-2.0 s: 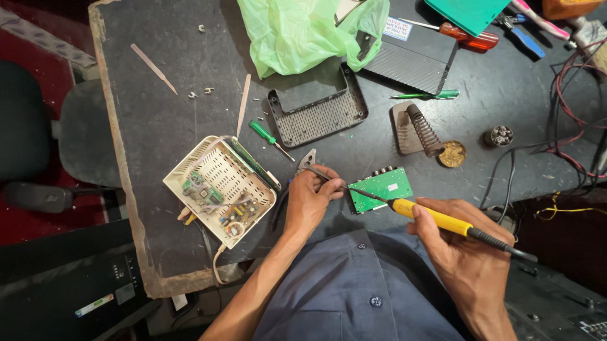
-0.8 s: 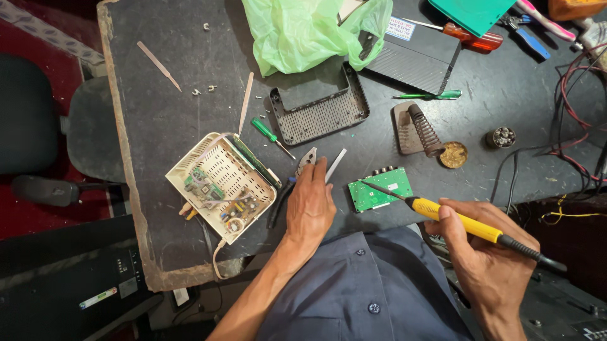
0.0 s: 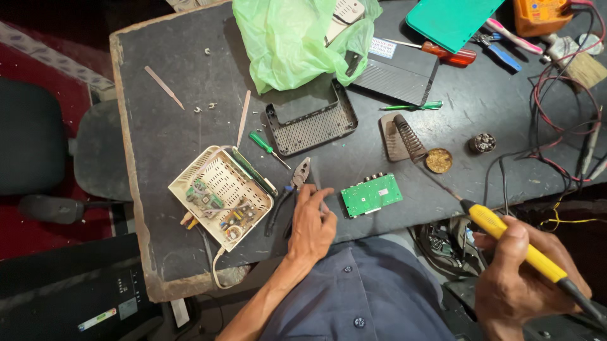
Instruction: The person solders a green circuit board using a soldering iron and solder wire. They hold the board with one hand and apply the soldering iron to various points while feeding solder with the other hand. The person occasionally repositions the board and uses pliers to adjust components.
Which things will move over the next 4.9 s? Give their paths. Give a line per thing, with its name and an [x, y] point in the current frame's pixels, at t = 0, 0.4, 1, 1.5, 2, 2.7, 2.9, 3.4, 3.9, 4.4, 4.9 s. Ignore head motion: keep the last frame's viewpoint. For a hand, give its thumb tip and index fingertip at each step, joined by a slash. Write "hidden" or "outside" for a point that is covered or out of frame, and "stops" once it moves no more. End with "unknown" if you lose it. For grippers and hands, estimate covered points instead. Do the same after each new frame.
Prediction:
yellow soldering iron: [512, 241] [500, 216] [436, 194] stops
green circuit board: [371, 195] [371, 195] [371, 195] [360, 203] [356, 213] [351, 210] [349, 217] [343, 224] [342, 227] [339, 231] [338, 226]
dark metal tweezers: [318, 185] [339, 168] [339, 168] [347, 168] [308, 175] [316, 177] [327, 172] [326, 172] [321, 181] [321, 175] [318, 180]
left hand: [328, 211]/[330, 190] [360, 220]/[341, 181] [357, 220]/[342, 185] [354, 228]/[345, 188] [301, 179]/[311, 163] [326, 197]/[322, 183] [339, 196]/[331, 181] [337, 193]/[328, 182] [333, 191]/[324, 182] [335, 200]/[325, 194] [323, 197]/[322, 175]
right hand: [516, 225]/[504, 221] [503, 206]/[497, 199] [415, 197]/[410, 185] [364, 217]/[366, 180] [348, 231]/[361, 193] [343, 227]/[353, 185] [342, 232]/[347, 190] [338, 243]/[339, 195] [337, 247]/[336, 200] [338, 253]/[336, 206] [336, 249]/[332, 205]

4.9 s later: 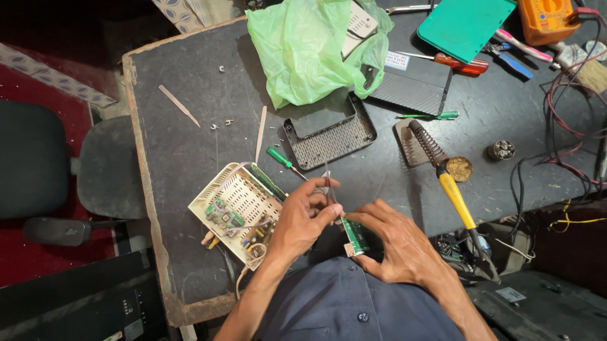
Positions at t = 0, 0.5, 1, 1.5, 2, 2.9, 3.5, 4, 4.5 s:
yellow soldering iron: [456, 198] [456, 198] [456, 198] [474, 198] [474, 248] [436, 255] [422, 258] [416, 253] [414, 254]
left hand: [340, 209]/[336, 187] [336, 209]/[332, 205] [336, 212]/[334, 209] [341, 213]/[338, 210] [339, 211]/[336, 210] stops
right hand: [356, 259]/[349, 216] [357, 261]/[347, 220] [409, 217]/[408, 200] [473, 198]/[475, 182] [476, 245]/[462, 235] [433, 254]/[422, 238] [420, 262]/[407, 243] [410, 257]/[400, 239] [409, 258]/[399, 239]

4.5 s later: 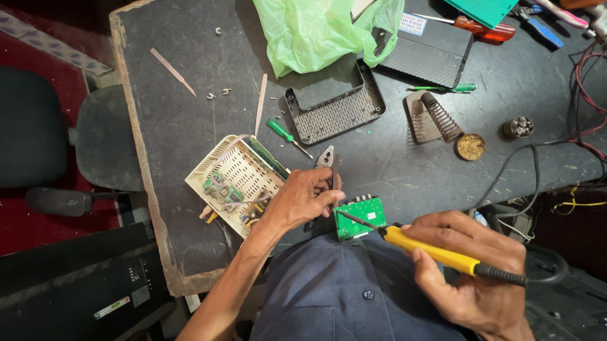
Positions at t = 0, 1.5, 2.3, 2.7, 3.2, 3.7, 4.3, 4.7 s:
yellow soldering iron: [432, 250] [449, 239] [432, 249] [423, 254] [430, 253] [440, 248] [450, 244] [481, 257]
green circuit board: [360, 218] [360, 218] [360, 218] [360, 218] [361, 215] [362, 216] [365, 216] [374, 217]
dark metal tweezers: [335, 178] [337, 179] [338, 179] [340, 179] [337, 181] [337, 181] [340, 189] [348, 195]
left hand: [341, 195]/[339, 193] [343, 198]/[339, 192] [342, 198]/[337, 191] [345, 198]/[338, 191] [342, 197]/[338, 195] [343, 198]/[338, 192] [346, 201]/[339, 196] [357, 203]/[355, 198]
right hand: [419, 249]/[409, 228] [436, 233]/[425, 218] [418, 245]/[408, 226] [408, 251]/[400, 229] [414, 248]/[407, 228] [425, 242]/[416, 226] [436, 236]/[428, 224] [463, 243]/[456, 226]

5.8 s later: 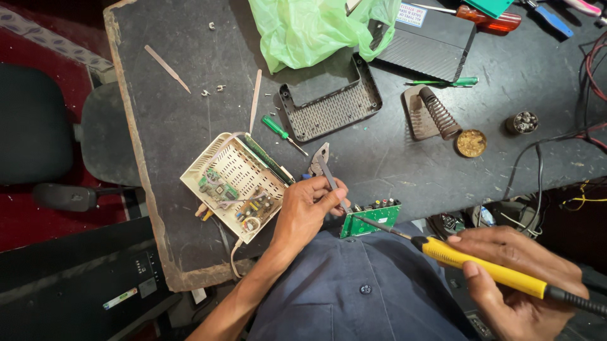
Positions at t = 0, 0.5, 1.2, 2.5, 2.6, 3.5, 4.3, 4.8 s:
yellow soldering iron: [484, 268] [477, 271] [472, 271] [478, 275] [479, 274] [494, 268] [563, 236] [488, 190]
green circuit board: [371, 220] [370, 218] [368, 216] [369, 205] [368, 202] [379, 171] [378, 168] [373, 168]
dark metal tweezers: [333, 185] [331, 183] [328, 182] [327, 189] [326, 187] [330, 151] stops
left hand: [344, 189]/[347, 192] [342, 189]/[344, 191] [339, 188]/[343, 190] [337, 192]/[342, 198] [336, 191]/[341, 194] [341, 154]/[345, 156] stops
right hand: [467, 257]/[461, 238] [462, 258]/[456, 238] [459, 259]/[454, 238] [466, 258]/[459, 238] [468, 259]/[461, 238] [479, 249]/[476, 230] [554, 232]/[551, 222] [488, 186]/[495, 171]

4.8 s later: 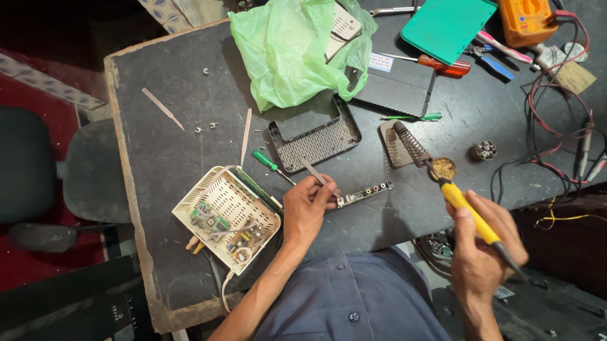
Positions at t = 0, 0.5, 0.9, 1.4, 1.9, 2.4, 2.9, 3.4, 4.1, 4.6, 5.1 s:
yellow soldering iron: [469, 213] [435, 205] [435, 205] [435, 205] [435, 205] [435, 205] [435, 205] [435, 205] [455, 205] [526, 252] [508, 239]
green circuit board: [364, 195] [363, 190] [356, 199] [348, 234] [350, 239] [345, 242] [348, 236] [345, 228] [354, 201] stops
dark metal tweezers: [321, 179] [319, 175] [320, 179] [323, 195] [321, 211] [324, 215] [315, 199] [317, 199] [320, 189] [315, 182] [315, 181]
left hand: [333, 183]/[334, 183] [331, 181]/[333, 181] [331, 180]/[334, 182] [324, 188]/[334, 192] [343, 231]/[344, 225] [342, 231]/[342, 226] [330, 212]/[332, 210] [329, 207]/[328, 205] [330, 194]/[330, 193] [328, 187]/[326, 187] [329, 188]/[327, 188]
right hand: [466, 206]/[470, 193] [386, 222]/[395, 198] [343, 221]/[347, 177] [339, 264]/[344, 198] [343, 264]/[354, 200] [343, 264]/[346, 202] [346, 265]/[340, 206] [346, 252]/[344, 203] [459, 208]/[456, 189] [525, 240]/[517, 229] [511, 227]/[505, 220]

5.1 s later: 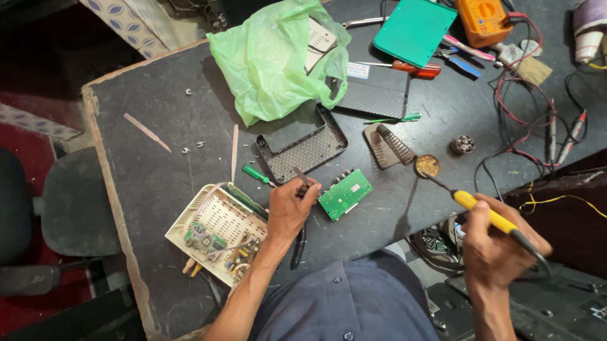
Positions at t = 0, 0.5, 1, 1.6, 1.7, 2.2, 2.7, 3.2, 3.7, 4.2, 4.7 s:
yellow soldering iron: [484, 211] [400, 237] [388, 231] [387, 230] [383, 227] [354, 221] [347, 211] [349, 215] [370, 223] [370, 225] [367, 227]
right hand: [487, 202]/[481, 197] [402, 224]/[394, 216] [391, 220]/[383, 212] [389, 217]/[382, 210] [384, 217]/[380, 209] [350, 214]/[354, 205] [345, 206]/[349, 197] [348, 210]/[352, 201] [368, 219]/[369, 204] [367, 222]/[365, 207] [363, 225]/[361, 211]

